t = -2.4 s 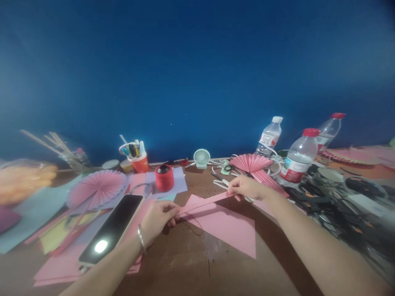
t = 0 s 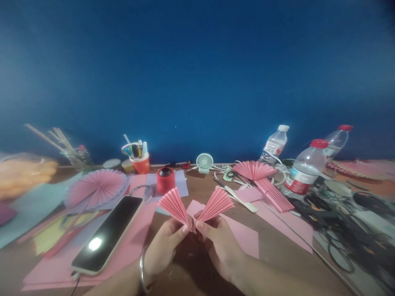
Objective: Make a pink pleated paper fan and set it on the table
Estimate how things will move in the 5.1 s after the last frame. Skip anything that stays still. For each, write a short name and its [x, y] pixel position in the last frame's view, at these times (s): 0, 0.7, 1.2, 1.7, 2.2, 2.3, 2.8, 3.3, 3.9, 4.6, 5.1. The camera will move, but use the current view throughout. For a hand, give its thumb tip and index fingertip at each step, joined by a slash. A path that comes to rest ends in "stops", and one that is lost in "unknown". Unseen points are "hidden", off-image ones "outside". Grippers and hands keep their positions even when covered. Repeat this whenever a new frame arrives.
pink pleated paper fan: [194, 215] [186, 220] [191, 214] [197, 207] [196, 202] [196, 204] [196, 204] [197, 205] [196, 210] [199, 211] [207, 218]
left hand: [193, 226]/[197, 230] [191, 230]/[191, 230] [187, 220]/[190, 216] [190, 223]/[192, 219] [190, 223]/[191, 218] [190, 224]/[190, 218] [190, 226]/[191, 220] [191, 227]/[192, 222] [189, 232]/[194, 232] [194, 234]/[190, 236] [185, 233]/[193, 228]
right hand: [198, 224]/[196, 219] [196, 229]/[195, 227] [193, 223]/[189, 224] [195, 223]/[195, 220] [193, 226]/[192, 223] [192, 228]/[192, 224] [194, 229]/[192, 228] [192, 230]/[192, 229] [191, 235]/[189, 238] [193, 225]/[189, 240] unknown

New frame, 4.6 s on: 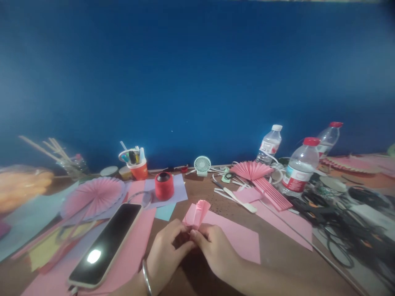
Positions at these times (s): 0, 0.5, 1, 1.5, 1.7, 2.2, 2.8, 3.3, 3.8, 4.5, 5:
pink pleated paper fan: [199, 215] [207, 222] [199, 222] [198, 219] [198, 216] [201, 220] [200, 218] [198, 220] [200, 222] [199, 220] [200, 215]
left hand: [195, 239]/[191, 241] [186, 238]/[194, 233] [189, 240]/[193, 228] [184, 231]/[183, 226] [175, 217]/[175, 217] [188, 229]/[185, 227] [183, 234]/[187, 227] [186, 231]/[186, 226] [185, 228]/[185, 227] [183, 228]/[186, 224] [182, 224]/[183, 222]

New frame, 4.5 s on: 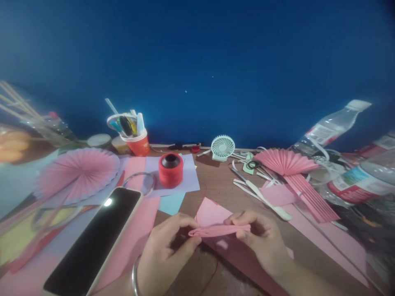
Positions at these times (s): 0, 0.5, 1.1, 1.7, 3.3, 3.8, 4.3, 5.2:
pink pleated paper fan: [219, 231] [220, 224] [215, 215] [217, 223] [222, 234] [223, 244] [222, 243] [221, 231]
left hand: [195, 238]/[199, 233] [193, 232]/[195, 227] [194, 224]/[192, 219] [200, 237]/[188, 231] [197, 242]/[203, 253] [203, 253]/[208, 269] [200, 251]/[212, 262] [195, 259]/[198, 271]
right hand: [237, 234]/[240, 230] [234, 236]/[233, 210] [232, 241]/[241, 193] [232, 259]/[235, 221] [227, 273]/[219, 238] [217, 278]/[212, 263] [228, 285]/[220, 267] [237, 238]/[235, 242]

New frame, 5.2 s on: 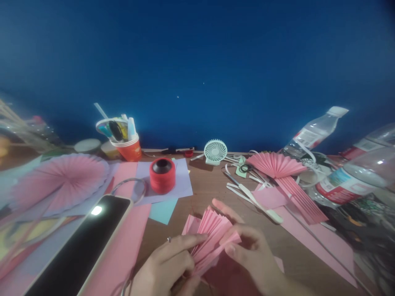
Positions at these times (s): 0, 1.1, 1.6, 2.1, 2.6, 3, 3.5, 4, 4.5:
pink pleated paper fan: [213, 238] [216, 239] [209, 243] [205, 248] [207, 249] [210, 259] [212, 255] [217, 240] [213, 230]
left hand: [186, 270]/[189, 284] [187, 255]/[192, 260] [186, 253]/[192, 250] [185, 251]/[189, 237] [193, 255]/[193, 253] [197, 271]/[182, 285] [195, 273]/[181, 286] [194, 269]/[182, 278] [192, 246]/[190, 257]
right hand: [228, 246]/[226, 250] [220, 264]/[220, 210] [216, 255]/[217, 230] [223, 253]/[224, 236] [228, 250]/[235, 246] [229, 248]/[232, 242] [229, 250]/[232, 238] [261, 239]/[227, 207] [230, 229]/[228, 207]

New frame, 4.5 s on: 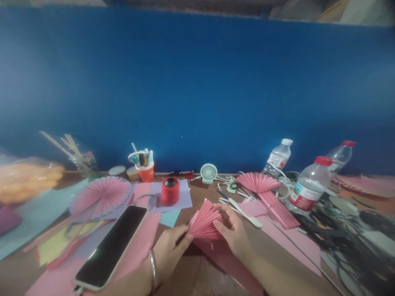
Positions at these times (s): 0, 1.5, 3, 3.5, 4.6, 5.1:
pink pleated paper fan: [206, 223] [171, 228] hidden [192, 234] [192, 250] [192, 250]
red thread spool: [170, 191] [170, 191] [170, 191] [170, 191] [183, 184] [195, 186]
left hand: [192, 234]/[191, 244] [172, 219]/[177, 218] unknown
right hand: [216, 219]/[215, 207] [234, 198]/[235, 196] [249, 166]/[240, 168] [222, 198]/[217, 196] [214, 201]/[210, 195] [214, 197]/[216, 207]

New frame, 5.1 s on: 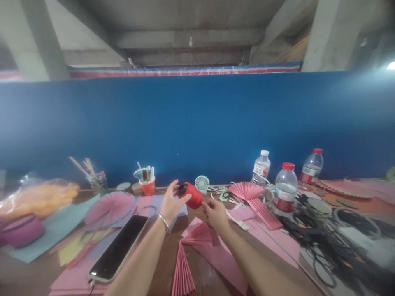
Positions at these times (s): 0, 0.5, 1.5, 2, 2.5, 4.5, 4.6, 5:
red thread spool: [191, 196] [191, 196] [164, 197] [160, 178] [157, 202] [149, 184] [150, 190] [149, 199]
left hand: [189, 194]/[179, 181] [193, 196]/[181, 180] [163, 182]/[166, 179] [149, 178]/[152, 177] [160, 192]/[158, 189] [138, 180]/[145, 183] [139, 182]/[144, 184] [152, 191]/[145, 185]
right hand: [203, 202]/[206, 211] [206, 202]/[204, 204] [219, 194]/[218, 197] [203, 210]/[206, 209] [225, 189]/[226, 197] [277, 175]/[278, 183] [283, 177]/[284, 183] [302, 177]/[302, 184]

